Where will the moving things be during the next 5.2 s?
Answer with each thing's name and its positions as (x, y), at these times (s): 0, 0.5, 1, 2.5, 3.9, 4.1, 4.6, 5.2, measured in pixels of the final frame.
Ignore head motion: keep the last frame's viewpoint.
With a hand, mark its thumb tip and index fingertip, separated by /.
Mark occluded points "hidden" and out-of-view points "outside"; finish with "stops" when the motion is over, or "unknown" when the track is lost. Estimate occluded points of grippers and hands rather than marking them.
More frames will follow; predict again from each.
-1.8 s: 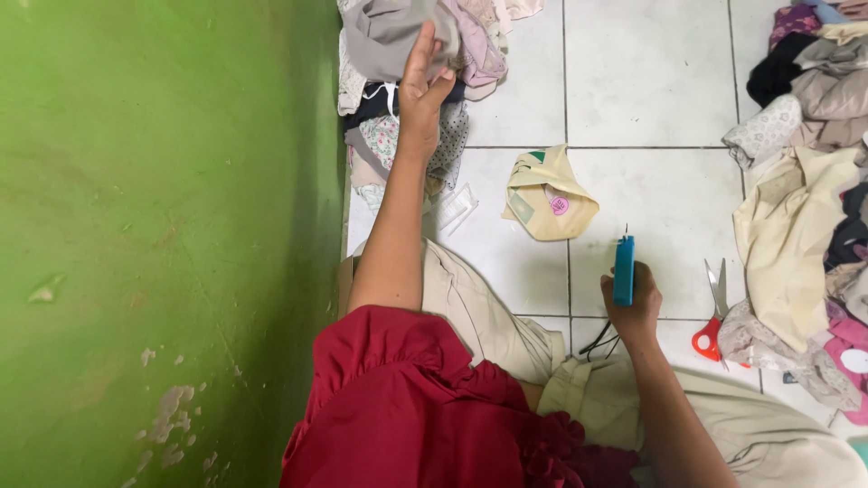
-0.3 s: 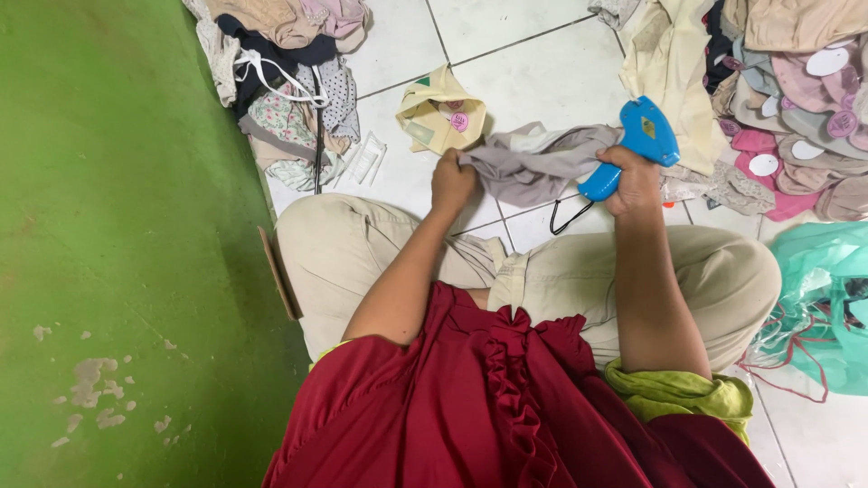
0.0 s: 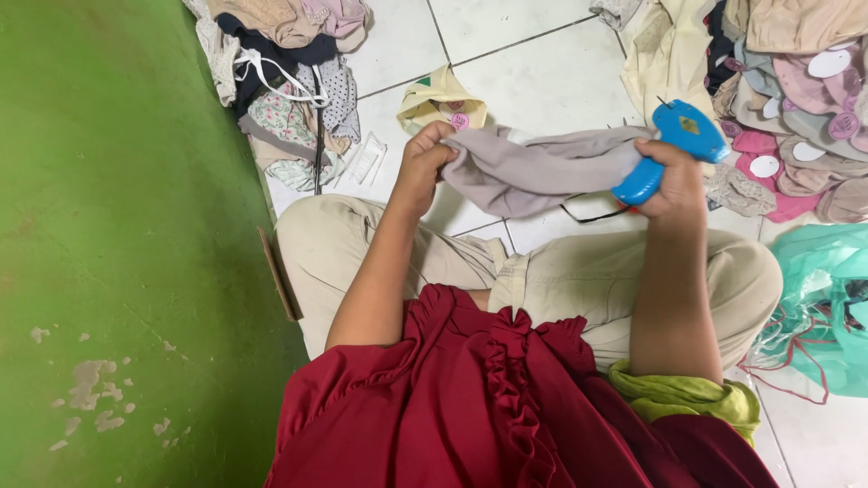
blue tagging gun: (675, 140) (685, 138) (553, 159) (758, 128) (587, 157) (582, 146) (534, 191) (519, 204)
plain gray underwear: (536, 168) (532, 173) (536, 158) (563, 200) (535, 183) (532, 180) (561, 158) (556, 158)
left hand: (452, 153)/(452, 140) (463, 179)/(456, 172) (506, 179)/(511, 162) (475, 154)/(472, 167) (482, 210)/(467, 209) (476, 212)/(468, 208) (468, 166)/(469, 163) (470, 161)/(474, 155)
right hand: (647, 140)/(651, 132) (649, 136)/(656, 130) (519, 191)/(544, 157) (711, 144)/(727, 120) (592, 182)/(606, 159) (578, 170)/(594, 150) (520, 217)/(526, 190) (512, 230)/(510, 203)

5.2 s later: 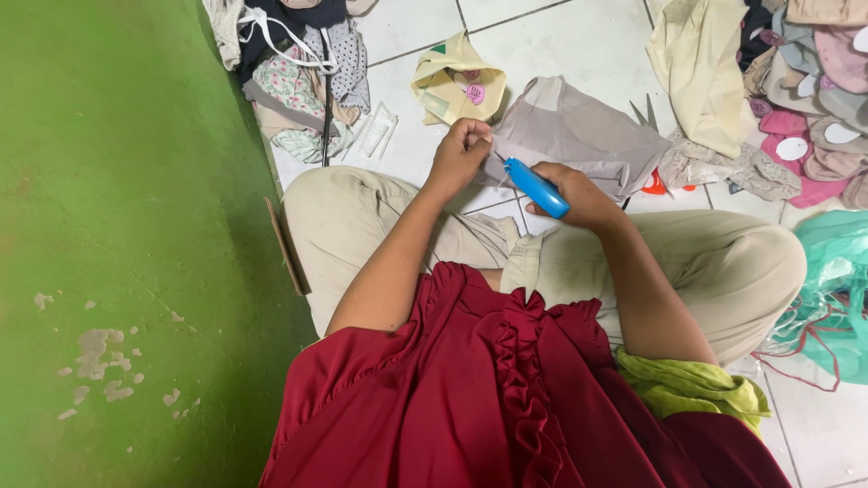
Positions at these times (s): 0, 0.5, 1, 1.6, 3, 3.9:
blue tagging gun: (536, 187) (538, 178) (538, 180) (538, 179) (538, 187) (529, 169)
plain gray underwear: (576, 140) (582, 138) (580, 137) (579, 137) (574, 135) (567, 119)
left hand: (486, 140)/(490, 134) (502, 155)/(497, 123) (499, 143)/(501, 127) (494, 139)/(494, 132) (471, 129)/(490, 107) (472, 98)/(479, 91)
right hand: (527, 213)/(526, 186) (523, 200)/(533, 172) (525, 188)/(533, 162) (527, 188)/(534, 163) (527, 185)/(530, 161) (522, 179)/(530, 139)

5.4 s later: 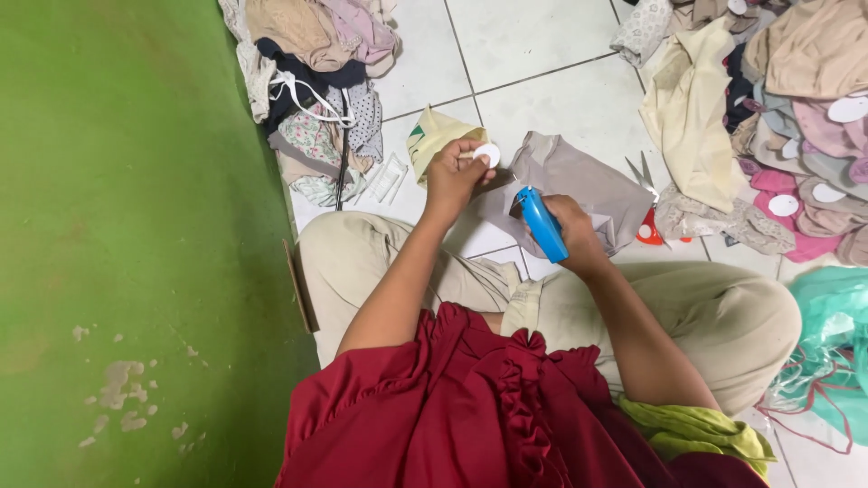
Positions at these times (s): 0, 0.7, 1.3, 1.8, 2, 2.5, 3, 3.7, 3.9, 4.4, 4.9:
blue tagging gun: (540, 224) (536, 219) (536, 222) (537, 223) (539, 221) (547, 211) (552, 207) (553, 209) (551, 209) (548, 208) (541, 203)
round white tag: (487, 156) (506, 171) (503, 174) (504, 175) (509, 179) (508, 181) (515, 181) (510, 188) stops
left hand: (486, 160)/(484, 147) (499, 177)/(496, 170) (499, 178)/(495, 172) (498, 179)/(494, 172) (504, 182)/(499, 174) (510, 205)/(510, 171) (515, 197)/(519, 170) (512, 195)/(515, 174) (509, 193)/(517, 176) (505, 193)/(511, 173) (498, 183)/(499, 171)
right hand: (526, 229)/(531, 206) (522, 227)/(528, 203) (520, 229)/(525, 204) (518, 230)/(522, 208) (521, 231)/(524, 210) (524, 233)/(527, 216) (529, 228)/(532, 218) (526, 226)/(530, 216) (526, 226)/(531, 213) (522, 221)/(534, 223) (520, 216)/(521, 223)

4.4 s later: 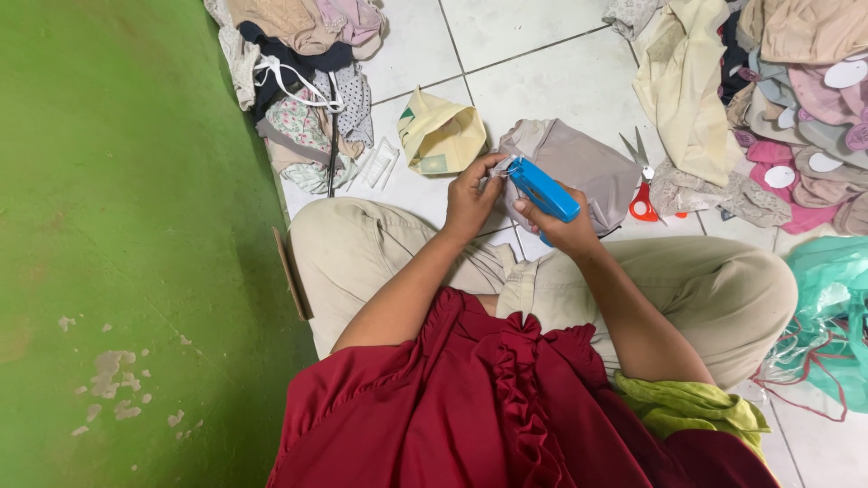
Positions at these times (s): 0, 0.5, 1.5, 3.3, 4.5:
blue tagging gun: (544, 190) (537, 185) (568, 172) outside (603, 157)
plain gray underwear: (576, 165) (571, 161) (543, 164) (666, 121) hidden
floral underwear with gray waistband: (297, 126) (297, 126) (297, 126) (297, 126) (268, 136)
left hand: (499, 176)/(506, 156) (493, 167)/(493, 154) (504, 171)/(506, 173) (494, 188)/(493, 186) (311, 149)/(315, 151)
right hand: (518, 204)/(530, 206) (515, 199)/(516, 206) (524, 195)/(546, 167) (843, 22)/(841, 34) (582, 178)/(587, 171)

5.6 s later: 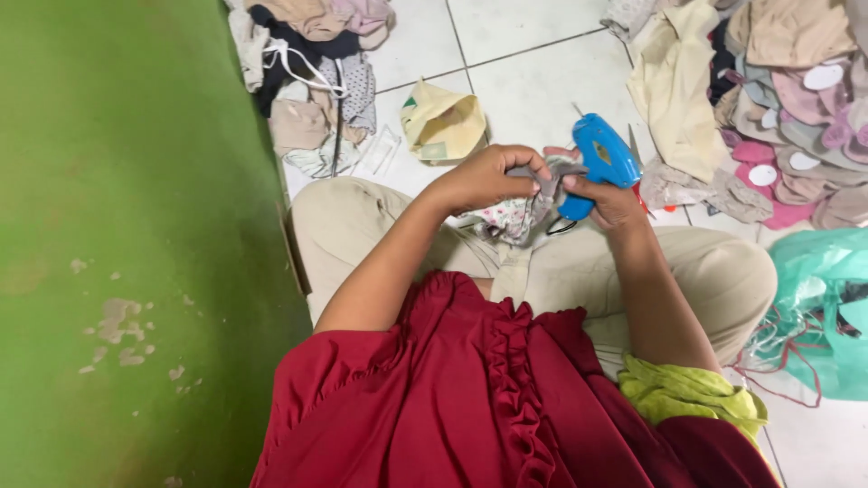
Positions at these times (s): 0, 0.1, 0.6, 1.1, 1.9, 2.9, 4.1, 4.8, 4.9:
blue tagging gun: (601, 159) (599, 158) (688, 130) (548, 167) (713, 116) (579, 155) (530, 173) (585, 148) (586, 148)
floral underwear with gray waistband: (522, 210) (528, 216) (495, 130) (511, 172) (594, 149) (519, 168) (543, 160) (528, 166) (528, 166)
left hand: (533, 192)/(544, 180) (534, 197)/(545, 187) (478, 159)/(478, 158) (528, 198)/(523, 188) (519, 191)/(520, 191) (463, 205)/(472, 187) (509, 183)/(509, 180) (507, 190)/(510, 174) (505, 189)/(507, 164)
right hand: (561, 183)/(578, 157) (555, 188)/(570, 160) (631, 138)/(657, 122) (532, 191)/(544, 162) (693, 130)/(702, 110) (550, 184)/(558, 163) (520, 186)/(527, 165) (571, 160)/(577, 145) (573, 159)/(579, 144)

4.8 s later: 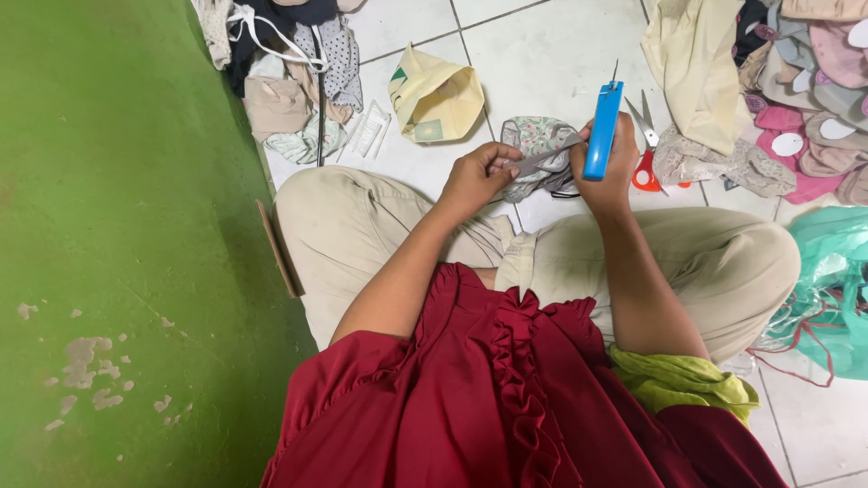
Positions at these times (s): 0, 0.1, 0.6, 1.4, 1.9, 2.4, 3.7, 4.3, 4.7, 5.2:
blue tagging gun: (604, 130) (605, 130) (566, 150) (601, 124) (560, 150) (577, 147) (605, 129) (597, 133) (587, 153) (565, 190)
floral underwear with gray waistband: (540, 153) (540, 153) (532, 150) (538, 153) (522, 152) (529, 158) (536, 159) (536, 163) (531, 166) (530, 158)
left hand: (514, 177)/(518, 158) (513, 175)/(514, 147) (527, 179)/(514, 156) (517, 171)/(526, 160) (518, 173)/(528, 158) (524, 181)/(517, 168) (506, 148)/(506, 180) (521, 167)/(520, 167) (506, 158)/(513, 156) (502, 152)/(509, 149)
right hand: (587, 143)/(595, 127) (589, 142)/(597, 126) (556, 160)/(557, 146) (586, 140)/(599, 126) (531, 178)/(544, 155) (545, 175)/(553, 154) (572, 147)/(587, 131) (569, 147)/(583, 132) (556, 177)/(569, 155) (561, 221)/(559, 198)

